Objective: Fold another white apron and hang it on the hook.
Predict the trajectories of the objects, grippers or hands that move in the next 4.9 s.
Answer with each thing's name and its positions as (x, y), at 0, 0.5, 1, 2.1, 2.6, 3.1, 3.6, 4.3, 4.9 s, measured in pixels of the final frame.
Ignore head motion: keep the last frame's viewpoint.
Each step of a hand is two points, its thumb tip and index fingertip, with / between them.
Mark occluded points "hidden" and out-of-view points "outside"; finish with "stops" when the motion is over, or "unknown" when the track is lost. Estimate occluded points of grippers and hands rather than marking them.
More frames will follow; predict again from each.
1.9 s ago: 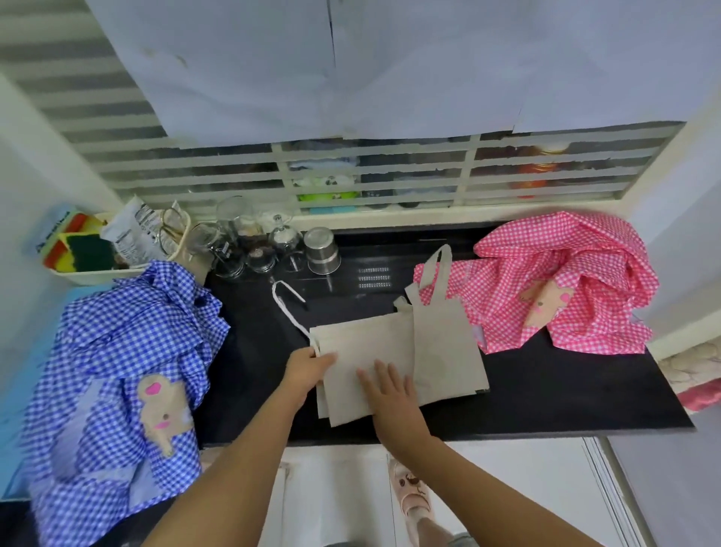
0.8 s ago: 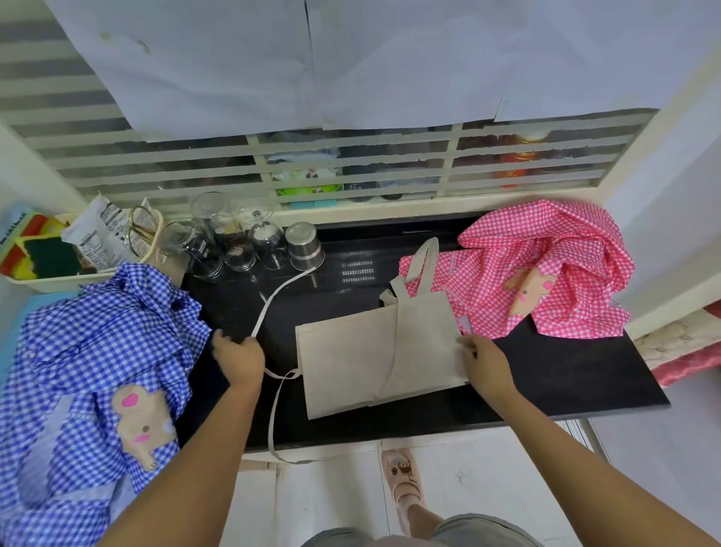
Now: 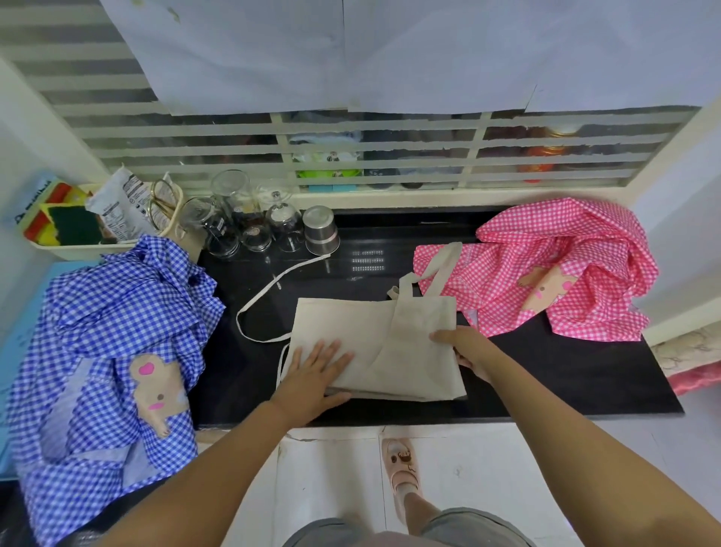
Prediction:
off-white canvas apron: (377, 348) (379, 357) (357, 365) (336, 390) (317, 347) (319, 349) (321, 347) stops
left hand: (353, 398)/(354, 347) (375, 404)/(375, 368) (346, 446)/(364, 387) (297, 423)/(312, 390) (290, 374)/(289, 390) (283, 367)/(275, 372) (324, 391)/(325, 341) (302, 389)/(328, 350) (294, 347)/(280, 349)
right hand: (429, 335)/(430, 331) (442, 356)/(439, 355) (396, 411)/(393, 418) (399, 398)/(362, 368) (356, 343)/(359, 350) (360, 347)/(366, 350) (394, 362)/(396, 358) (362, 378)/(327, 349) (357, 323)/(367, 334)

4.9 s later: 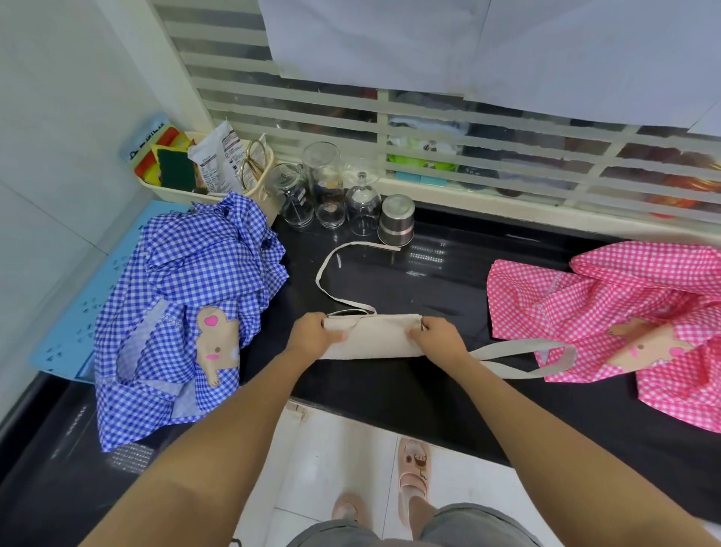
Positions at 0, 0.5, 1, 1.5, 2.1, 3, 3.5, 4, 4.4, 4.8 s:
off-white canvas apron: (372, 337) (377, 338) (394, 345) (469, 250) (554, 226) (546, 265) (522, 279) (545, 288) (541, 273) (491, 248)
left hand: (347, 334)/(332, 332) (347, 331)/(312, 321) (370, 327)/(362, 326) (461, 249)/(462, 242) (546, 226)/(552, 201) (552, 227)/(559, 235) (534, 224)/(558, 245) (565, 244)/(563, 270) (559, 247)/(572, 249) (481, 220)/(493, 226)
right hand: (415, 328)/(424, 342) (411, 330)/(408, 312) (421, 351)/(412, 347) (485, 271)/(484, 266) (588, 210)/(528, 210) (569, 232)/(559, 216) (556, 253)/(536, 225) (584, 263)/(552, 258) (560, 270)/(542, 245) (560, 266)/(573, 283)

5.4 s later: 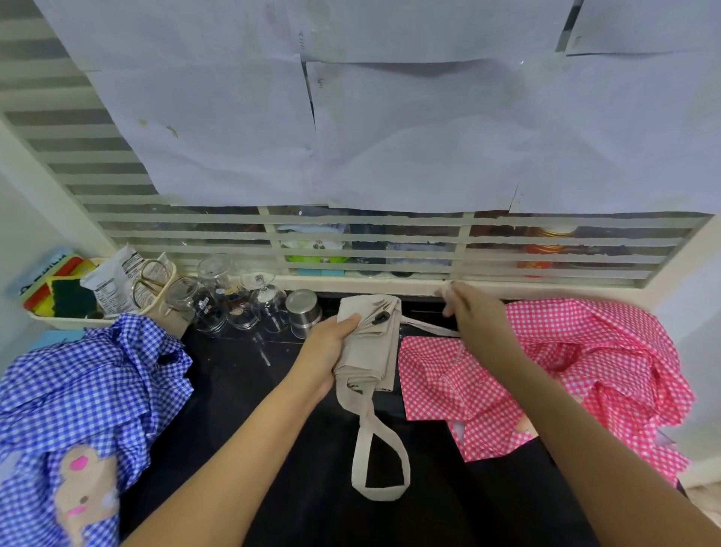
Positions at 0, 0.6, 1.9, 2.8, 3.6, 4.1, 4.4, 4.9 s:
off-white canvas apron: (367, 342) (390, 362) (387, 329) (383, 320) (373, 310) (374, 308) stops
left hand: (360, 318)/(371, 320) (380, 336)/(392, 349) (395, 326)/(408, 315) (380, 326)/(391, 324) (367, 291)/(389, 296) (377, 302)/(385, 297) (368, 300)/(378, 291) (372, 301)/(374, 287)
right hand: (448, 297)/(438, 296) (396, 340)/(419, 345) (395, 323)/(398, 322) (368, 300)/(381, 300) (372, 308)/(379, 314) (366, 321)/(377, 320) (377, 309)/(378, 304) (387, 307)/(391, 300)

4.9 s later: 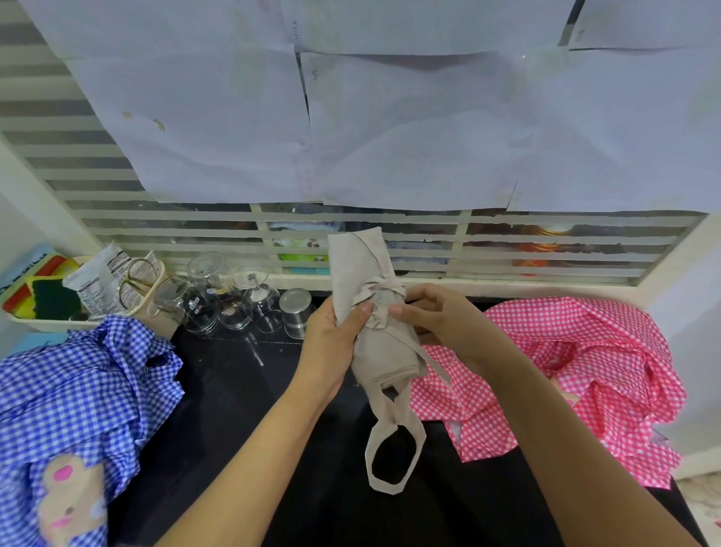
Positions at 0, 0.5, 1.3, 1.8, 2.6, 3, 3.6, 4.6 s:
off-white canvas apron: (375, 307) (368, 312) (384, 321) (390, 345) (382, 373) (378, 364) (382, 355) (359, 329)
left hand: (369, 302)/(371, 287) (358, 306)/(366, 298) (383, 320)/(393, 307) (393, 343)/(405, 346) (374, 339)/(404, 336) (376, 333)/(393, 323) (378, 337)/(394, 348) (365, 325)/(375, 316)
right hand: (385, 309)/(389, 301) (385, 316)/(385, 313) (384, 323)/(373, 311) (389, 316)/(382, 300) (413, 344)/(352, 332) (402, 327)/(378, 289) (380, 335)/(396, 322) (396, 338)/(360, 335)

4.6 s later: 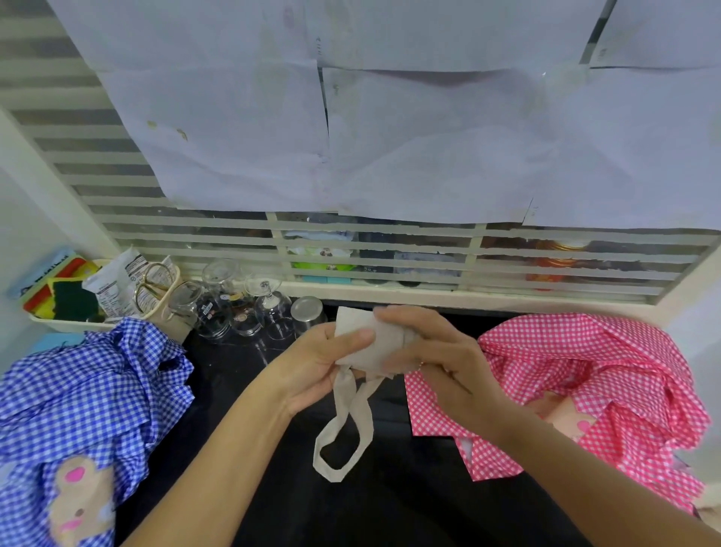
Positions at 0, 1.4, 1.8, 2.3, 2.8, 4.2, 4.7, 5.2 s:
off-white canvas apron: (374, 342) (355, 280) (309, 264) (346, 278) (308, 262) (393, 323) (304, 255) (386, 321)
left hand: (381, 338)/(390, 329) (348, 276)/(355, 277) (304, 258)/(310, 261) (341, 274)/(347, 275) (308, 258)/(312, 257) (396, 321)/(398, 313) (300, 248)/(314, 253) (381, 308)/(390, 314)
right hand: (411, 352)/(375, 348) (411, 309)/(404, 321) (418, 323)/(417, 315) (345, 337)/(351, 329) (384, 399)/(389, 402) (399, 274)/(428, 297) (446, 285)/(435, 288) (408, 289)/(391, 311)

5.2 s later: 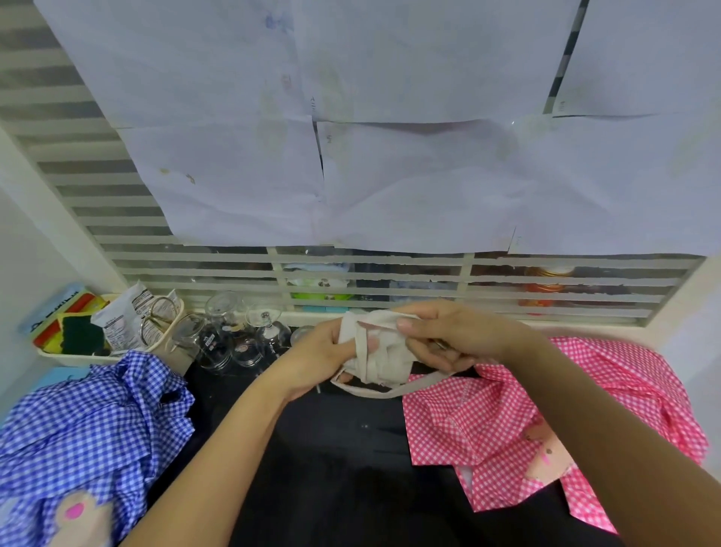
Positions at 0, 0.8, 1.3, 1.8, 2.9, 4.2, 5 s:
off-white canvas apron: (377, 348) (361, 335) (274, 336) outside hidden hidden hidden
left hand: (374, 335)/(382, 341) (357, 316)/(370, 316) (268, 336)/(273, 323) outside unknown
right hand: (396, 318)/(381, 339) (426, 269)/(451, 278) (333, 218)/(310, 208) outside unknown

